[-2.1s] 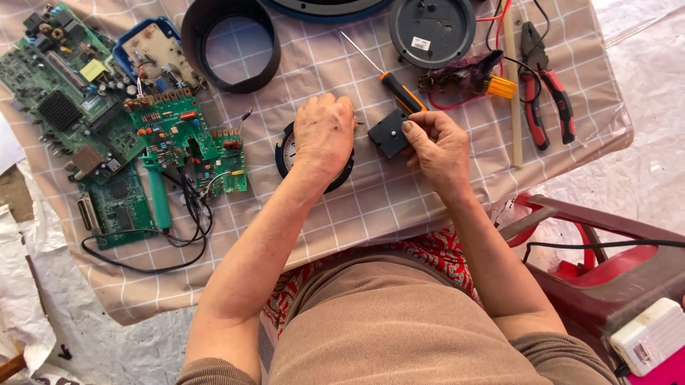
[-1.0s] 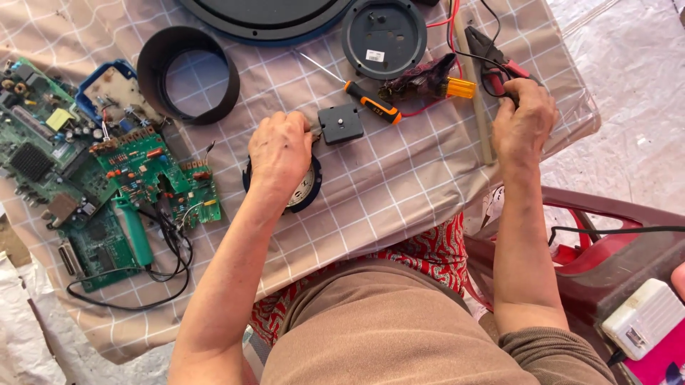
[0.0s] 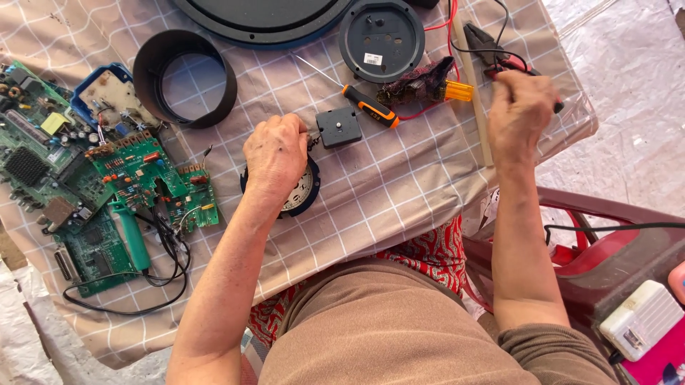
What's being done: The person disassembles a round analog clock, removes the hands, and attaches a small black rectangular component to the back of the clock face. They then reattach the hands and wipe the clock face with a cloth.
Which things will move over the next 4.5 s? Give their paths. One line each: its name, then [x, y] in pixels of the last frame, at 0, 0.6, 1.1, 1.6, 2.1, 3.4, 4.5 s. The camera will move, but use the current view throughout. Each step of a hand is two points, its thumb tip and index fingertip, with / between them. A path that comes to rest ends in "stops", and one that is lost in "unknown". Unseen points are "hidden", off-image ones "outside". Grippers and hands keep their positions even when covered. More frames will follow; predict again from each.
ornate black clock hand: [314, 141] [314, 142] [314, 144] [315, 145] [319, 142] hidden [290, 143]
left hand: [303, 135]/[297, 136] [306, 135]/[298, 136] [306, 138]/[300, 137] [303, 141]/[300, 140] [313, 148]/[303, 142] [307, 136]/[299, 135] [280, 151]/[277, 155]
right hand: [500, 81]/[499, 72] [484, 78]/[481, 71] [481, 80]/[488, 76] [430, 109]/[422, 112] [347, 163]/[343, 158] [342, 160]/[339, 159] [335, 163]/[332, 160]

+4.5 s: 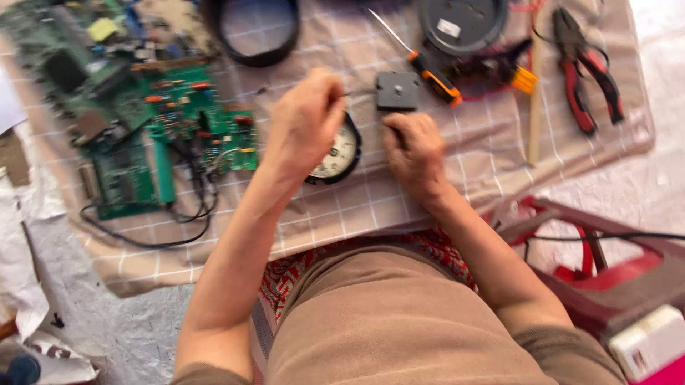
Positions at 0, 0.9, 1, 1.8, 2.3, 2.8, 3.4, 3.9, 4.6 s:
round clock face with black rim: [324, 147] [324, 147] [324, 147] [324, 143] [328, 142] [321, 149] [314, 150] [322, 150] [351, 135]
small black rectangular clock movement: [397, 91] [397, 91] [397, 91] [397, 91] [397, 91] [397, 91] [398, 79] [448, 83] [387, 141]
ornate black clock hand: [354, 93] hidden hidden [367, 150] [349, 154] [375, 127] [377, 122] stops
left hand: [341, 100]/[338, 103] [346, 173]/[343, 169] [346, 176]/[345, 172] [334, 171]/[297, 135] [311, 148]/[282, 121] [291, 149]/[287, 137] [285, 153]/[279, 141] [295, 151]/[289, 138] [338, 138]/[343, 137]
right hand: [388, 128]/[386, 123] [354, 165]/[350, 162] [355, 166]/[352, 165] [378, 151]/[373, 144] [356, 148]/[353, 146] [383, 125]/[381, 119] [407, 80]/[427, 73] [466, 94]/[467, 72] [399, 147]/[389, 134]

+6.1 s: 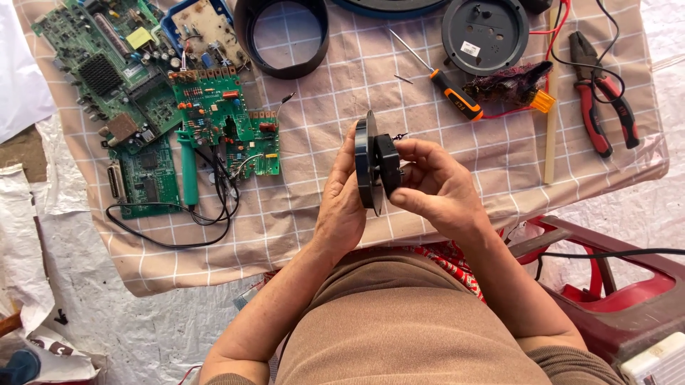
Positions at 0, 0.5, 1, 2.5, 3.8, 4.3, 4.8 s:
left hand: [368, 164]/[356, 125] [353, 162]/[368, 163] [354, 156]/[371, 172] [365, 167]/[358, 120] [368, 167]/[368, 123] [363, 174]/[367, 128] [363, 172]/[362, 123]

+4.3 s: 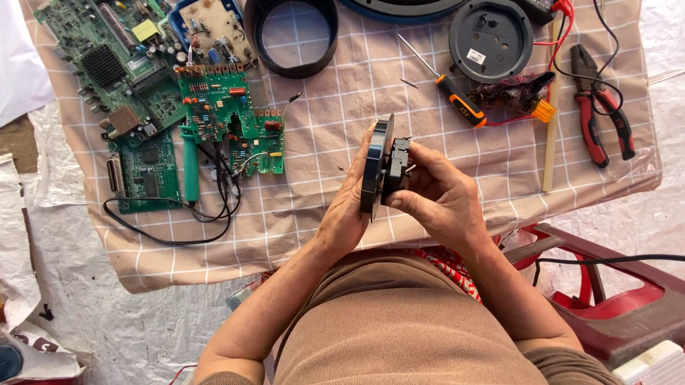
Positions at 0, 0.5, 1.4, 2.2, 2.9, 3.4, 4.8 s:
small black rectangular clock movement: [396, 169] [406, 166] [392, 167] [383, 174] [392, 166] hidden hidden
left hand: [372, 175]/[375, 129] [372, 174]/[371, 125] [372, 170]/[385, 149] [364, 152]/[386, 158] [366, 165]/[371, 135] [371, 170]/[341, 125] [376, 172]/[364, 147]
right hand: [388, 201]/[403, 149] [403, 194]/[410, 150] [386, 195]/[401, 140] [378, 206]/[392, 143] [392, 209]/[396, 148] [390, 189]/[394, 157] [385, 169]/[390, 172]

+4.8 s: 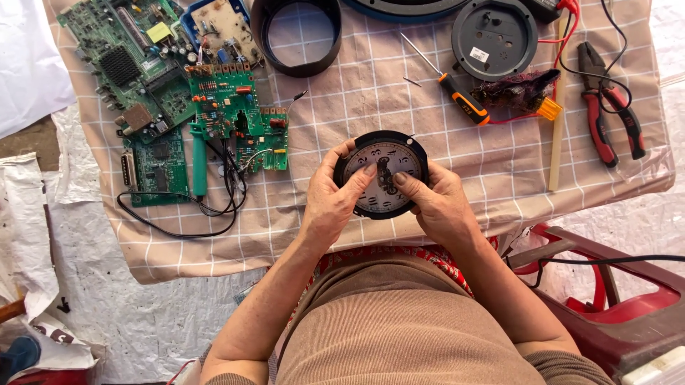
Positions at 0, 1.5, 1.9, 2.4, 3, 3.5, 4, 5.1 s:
round clock face with black rim: [382, 174] [382, 146] [365, 80] [364, 85] [364, 87] [366, 82] stops
left hand: [376, 168]/[365, 144] [352, 111]/[384, 117] [330, 56]/[361, 65] [327, 47]/[364, 56] [328, 51]/[362, 60] [331, 58]/[355, 65] [334, 60]/[353, 61] [333, 56]/[350, 55]
right hand: [384, 165]/[389, 168] [406, 112]/[404, 107] [378, 40]/[379, 36] [382, 46]/[382, 46] [384, 46]/[383, 48] [383, 44]/[383, 48] [374, 48]/[377, 48] [376, 44]/[378, 47]

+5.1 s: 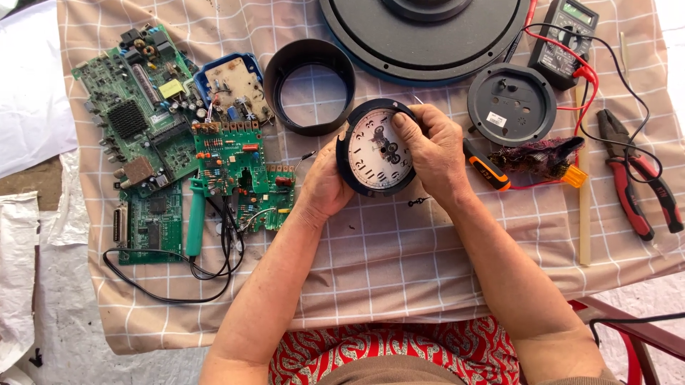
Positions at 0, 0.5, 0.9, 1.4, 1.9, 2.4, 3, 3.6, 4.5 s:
round clock face with black rim: [380, 147] [381, 143] [381, 143] [380, 138] stops
left hand: [350, 121]/[368, 120] [348, 122]/[370, 120] [326, 119]/[371, 114] [346, 129]/[357, 114] [351, 136]/[359, 118] [356, 141]/[360, 122] [353, 135]/[361, 115] [364, 146]/[368, 117] [374, 143]/[373, 126]
right hand: [396, 111]/[397, 114] [397, 110]/[398, 113] [393, 110]/[397, 110] [401, 110]/[405, 115] [408, 109]/[410, 120] [413, 104]/[414, 113] [407, 107]/[410, 109] [418, 104]/[415, 112] [410, 107]/[413, 110]

